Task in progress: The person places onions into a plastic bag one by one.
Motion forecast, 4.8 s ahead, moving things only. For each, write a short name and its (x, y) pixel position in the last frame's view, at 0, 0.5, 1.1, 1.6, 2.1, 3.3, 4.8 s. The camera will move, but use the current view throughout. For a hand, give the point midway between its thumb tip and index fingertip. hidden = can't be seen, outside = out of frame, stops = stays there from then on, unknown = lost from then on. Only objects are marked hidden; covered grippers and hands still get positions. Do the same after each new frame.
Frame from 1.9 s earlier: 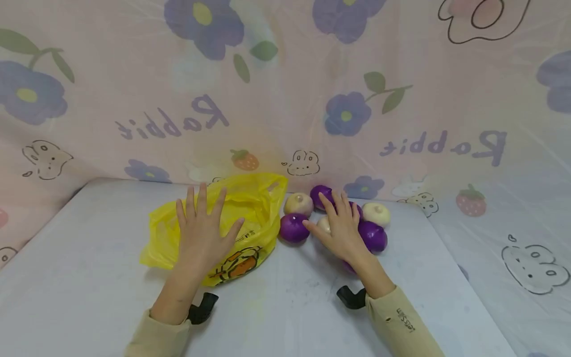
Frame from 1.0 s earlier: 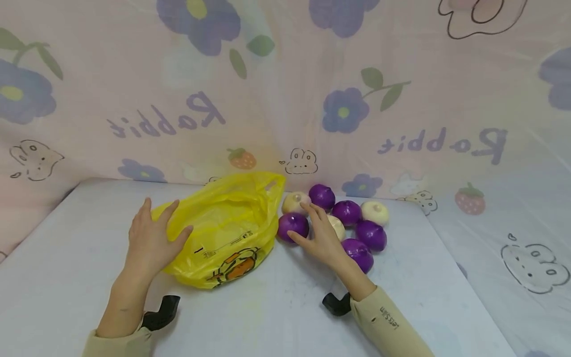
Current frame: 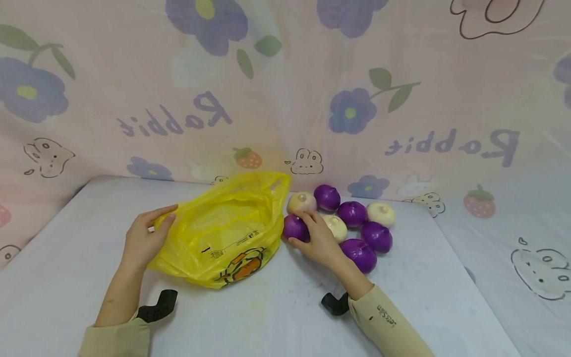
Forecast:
purple onion: (296, 228) (297, 229) (304, 216) (308, 197) (291, 185) (243, 215) (239, 228)
right hand: (295, 227) (295, 228) (305, 215) (309, 196) (290, 183) (240, 214) (254, 201)

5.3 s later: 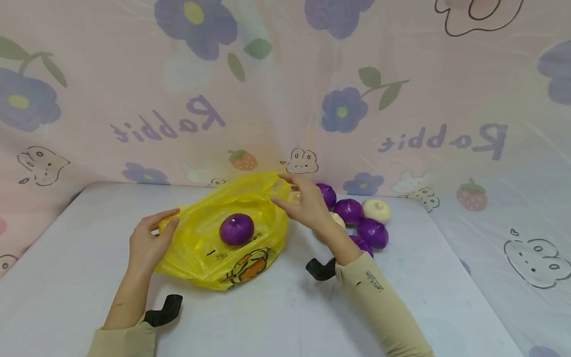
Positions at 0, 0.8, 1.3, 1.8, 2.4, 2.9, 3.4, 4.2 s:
white onion: (294, 200) (294, 200) (299, 204) (299, 204) (303, 201) (310, 187) (300, 170) (255, 178)
right hand: (277, 187) (301, 188) (298, 193) (298, 201) (303, 198) (311, 183) (300, 165) (255, 174)

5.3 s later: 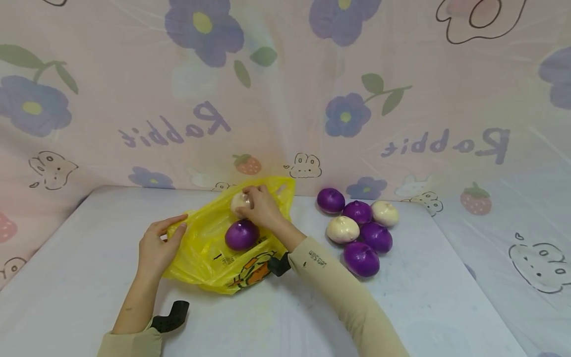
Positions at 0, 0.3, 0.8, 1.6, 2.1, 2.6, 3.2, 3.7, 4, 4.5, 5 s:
white onion: (343, 229) (343, 229) (343, 229) (343, 229) (343, 229) (343, 229) (344, 229) (346, 227) (345, 226) (343, 208) (340, 199)
right hand: (241, 200) (245, 195) (260, 187) (298, 187) (314, 191) (330, 202) (339, 216) (341, 222) (339, 222) (339, 204) (337, 194)

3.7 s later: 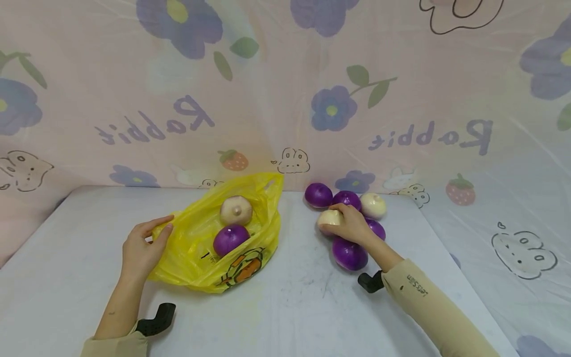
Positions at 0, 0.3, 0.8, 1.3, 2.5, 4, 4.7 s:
white onion: (331, 222) (330, 221) (329, 203) (325, 194) (251, 194) (248, 226) (254, 227)
right hand: (329, 217) (328, 217) (327, 199) (325, 189) (247, 191) (244, 224) (262, 199)

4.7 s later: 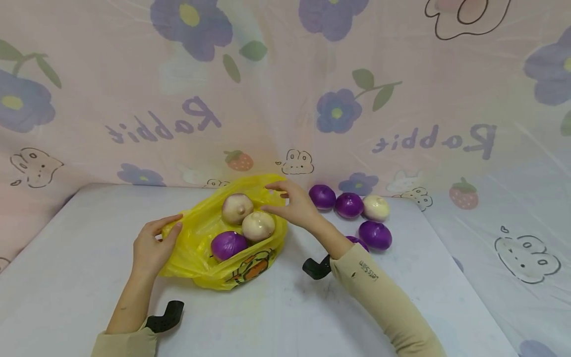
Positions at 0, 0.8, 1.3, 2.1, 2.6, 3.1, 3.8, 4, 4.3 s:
purple onion: (322, 197) (322, 197) (322, 197) (320, 195) (315, 197) (315, 189) (305, 175) (298, 175) (289, 175)
right hand: (266, 199) (302, 191) (312, 190) (322, 185) (319, 193) (316, 187) (307, 173) (299, 171) (290, 171)

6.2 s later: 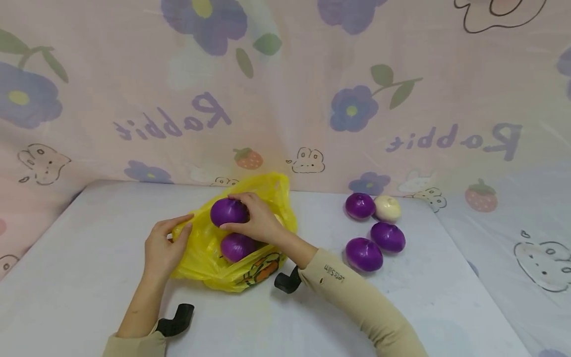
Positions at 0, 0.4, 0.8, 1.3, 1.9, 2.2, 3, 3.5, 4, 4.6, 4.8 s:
purple onion: (228, 213) (223, 218) (218, 221) stops
right hand: (226, 212) (220, 217) (226, 218) (246, 206) (272, 204) (287, 204) (324, 214) (340, 221) (352, 231) (354, 243) (352, 247)

